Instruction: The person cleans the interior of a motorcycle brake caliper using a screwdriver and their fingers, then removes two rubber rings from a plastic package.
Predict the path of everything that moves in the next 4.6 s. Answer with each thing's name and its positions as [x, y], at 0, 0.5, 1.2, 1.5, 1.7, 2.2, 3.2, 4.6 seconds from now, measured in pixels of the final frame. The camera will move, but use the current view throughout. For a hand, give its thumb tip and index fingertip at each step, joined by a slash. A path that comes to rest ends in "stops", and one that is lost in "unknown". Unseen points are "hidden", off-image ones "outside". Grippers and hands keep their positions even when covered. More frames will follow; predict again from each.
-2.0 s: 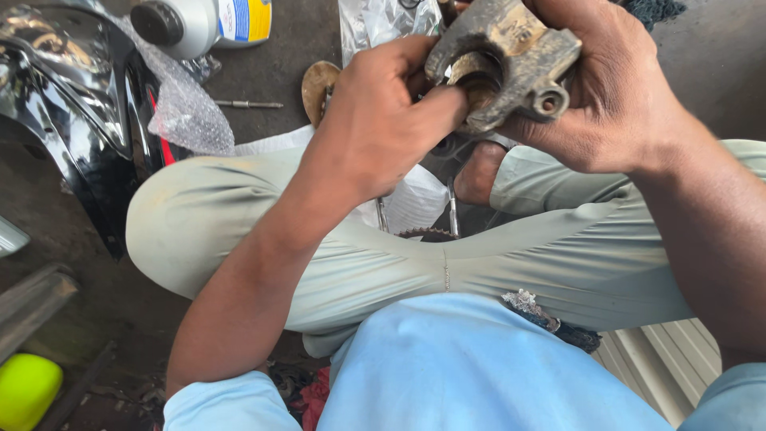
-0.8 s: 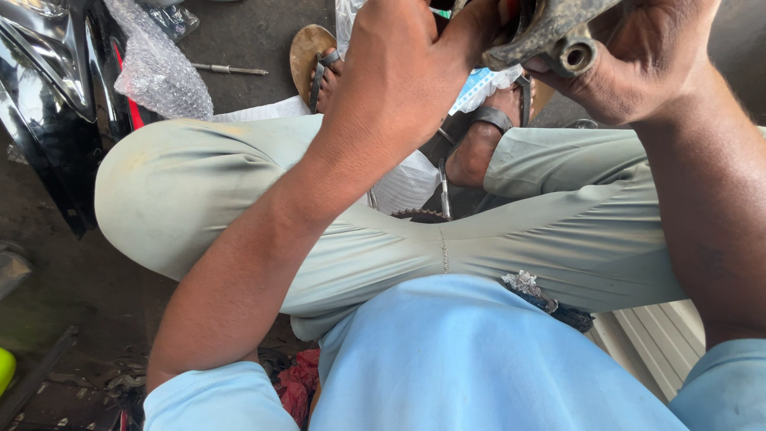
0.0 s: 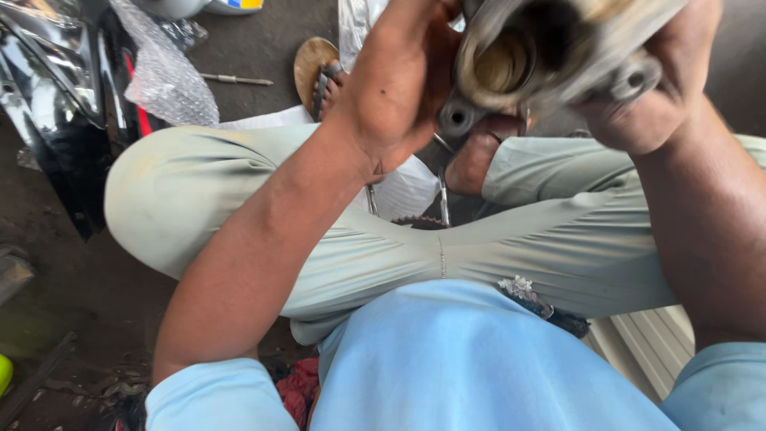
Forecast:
metal brake caliper: [553, 50] [474, 5] [469, 1] [457, 10] [459, 11] [455, 6] outside outside
green-handled screwdriver: hidden hidden hidden hidden hidden hidden [493, 0] outside
left hand: outside/[500, 3] outside outside outside outside outside outside outside
right hand: [562, 81]/[564, 1] [663, 15]/outside [455, 149]/[463, 40] [444, 156]/[444, 42] [447, 161]/[437, 43] [439, 137]/[425, 47] unknown

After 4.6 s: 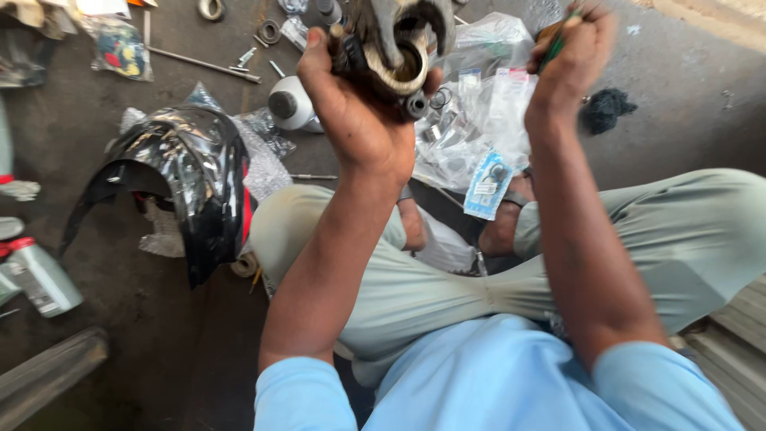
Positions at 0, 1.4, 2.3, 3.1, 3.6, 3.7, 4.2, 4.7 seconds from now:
metal brake caliper: [393, 50] [396, 77] [422, 93] [425, 96] [454, 96] [461, 90] [471, 98] [471, 102]
green-handled screwdriver: [554, 46] hidden hidden hidden hidden hidden [487, 135] [481, 134]
left hand: [307, 45]/[364, 9] [322, 46]/[368, 36] [354, 44]/[421, 41] [359, 53]/[420, 47] [406, 53]/[416, 66] [417, 60]/[423, 71] [424, 81]/[438, 44] [428, 65]/[448, 49]
right hand: [575, 24]/[561, 19] [455, 126]/[448, 96] [503, 89]/[499, 86] [520, 96]/[497, 90] [524, 126]/[514, 106] [528, 138]/[521, 118] [538, 151]/[517, 130] [517, 161]/[496, 139]

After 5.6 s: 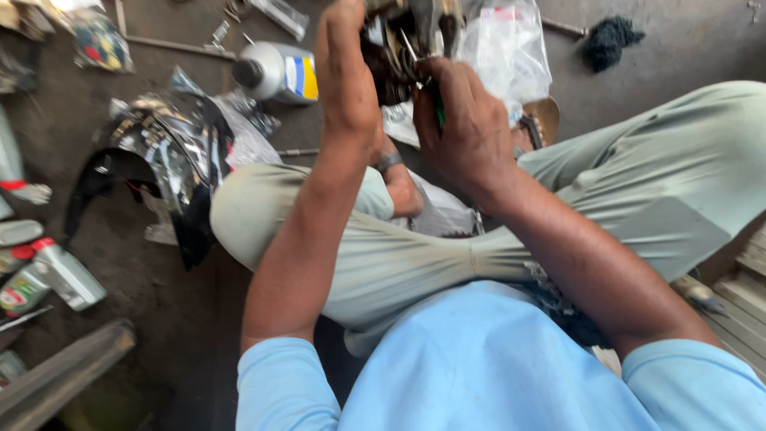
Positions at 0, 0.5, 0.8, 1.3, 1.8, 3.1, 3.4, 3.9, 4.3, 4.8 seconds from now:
metal brake caliper: [405, 46] [305, 31] [296, 7] [320, 6] [336, 18] [514, 159] [490, 190] [458, 137] [469, 139] [467, 135]
green-handled screwdriver: [426, 84] [443, 78] stops
black rubber ring: hidden hidden hidden hidden hidden [677, 81] [540, 98] [474, 58] [487, 58] [491, 61]
black rubber ring: hidden hidden hidden hidden hidden hidden hidden [523, 42] [495, 60] [517, 49]
left hand: [358, 45]/[362, 2] outside outside [208, 8]/outside [220, 15]/outside [490, 97]/[523, 74] [490, 105]/[520, 112] [446, 74]/[466, 70] [465, 77]/[484, 73] [463, 70]/[483, 66]
right hand: [422, 92]/[425, 68] [454, 42]/[462, 33] [460, 42]/[468, 38] [455, 23]/[450, 21] [404, 61]/[401, 56] [713, 68]/[716, 41] [563, 88]/[563, 69] [545, 40]/[539, 8] [506, 49]/[509, 35] [524, 31]/[524, 24]

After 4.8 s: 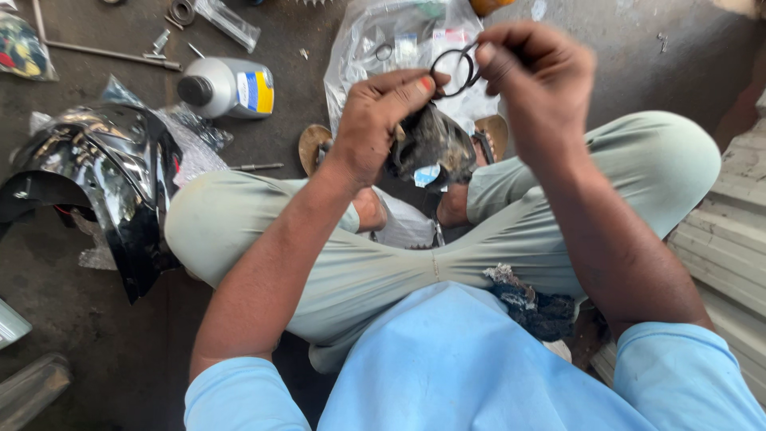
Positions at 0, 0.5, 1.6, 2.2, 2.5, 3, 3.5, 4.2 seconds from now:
metal brake caliper: [431, 144] [342, 101] [382, 170] [383, 139] hidden hidden hidden hidden
blue and white plastic parts package: [427, 176] [427, 176] [436, 152] [446, 69] [455, 145] [443, 127] [451, 114] [450, 118]
black rubber ring: [451, 73] hidden [387, 145] hidden hidden hidden hidden hidden
black rubber ring: [475, 63] [469, 83] hidden hidden [571, 78] [536, 70] [559, 44] hidden
left hand: [426, 81]/[444, 78] [272, 51]/[293, 70] [381, 143]/[379, 146] [370, 50]/[370, 48] [361, 94]/[398, 90] [436, 136]/[437, 113] [436, 128]/[434, 115] [438, 131]/[438, 121]
right hand: [481, 47]/[481, 41] [475, 84]/[476, 84] [461, 127]/[459, 120] [495, 67]/[492, 51] [526, 97]/[543, 95] [507, 67]/[520, 70] [574, 32]/[584, 3] [474, 98]/[489, 95]

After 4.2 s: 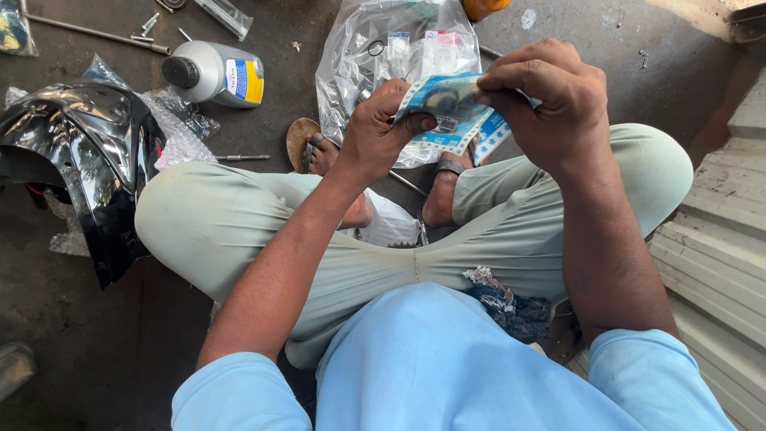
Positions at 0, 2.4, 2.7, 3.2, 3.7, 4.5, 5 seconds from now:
blue and white plastic parts package: [449, 110] [388, 137] [377, 157] [387, 161] [281, 140] [326, 37] [392, 75]
left hand: [434, 125]/[435, 114] [382, 135]/[372, 119] [365, 121]/[387, 143] [389, 123]/[392, 141] [261, 67]/[279, 72] [301, 64]/[303, 47] [368, 83]/[376, 85]
right hand: [474, 92]/[489, 89] [520, 86]/[514, 93] [454, 108]/[452, 94] [457, 104]/[458, 104] [375, 146]/[395, 152] [395, 176]/[401, 172] [481, 48]/[481, 8]

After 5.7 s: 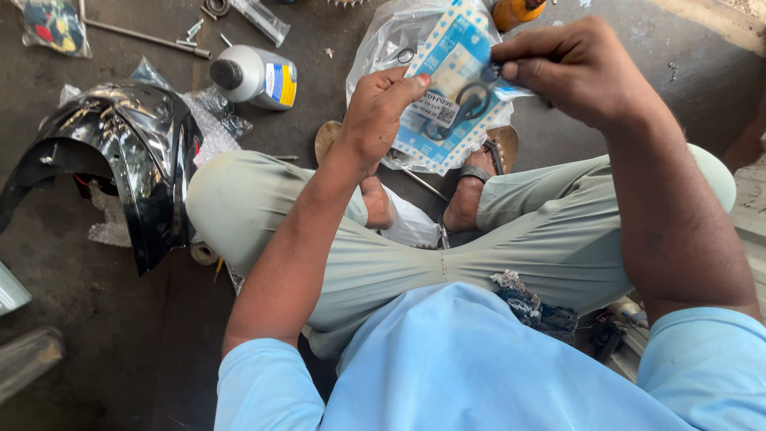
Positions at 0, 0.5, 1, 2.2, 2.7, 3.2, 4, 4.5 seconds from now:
blue and white plastic parts package: [455, 89] [449, 96] [454, 65] [471, 65] [469, 52] [458, 59] [465, 65] [462, 74]
left hand: [422, 79]/[436, 96] [422, 84]/[432, 106] [401, 64]/[431, 66] [438, 88]/[442, 80] [435, 83]/[438, 83] [420, 71]/[427, 67] [426, 69]/[427, 59] [419, 64]/[420, 75]
right hand: [504, 68]/[494, 52] [502, 82]/[487, 76] [495, 87]/[483, 66] [514, 35]/[520, 30] [515, 44]/[522, 31] [512, 61]/[526, 48] [537, 78]/[509, 62] [548, 57]/[549, 55]

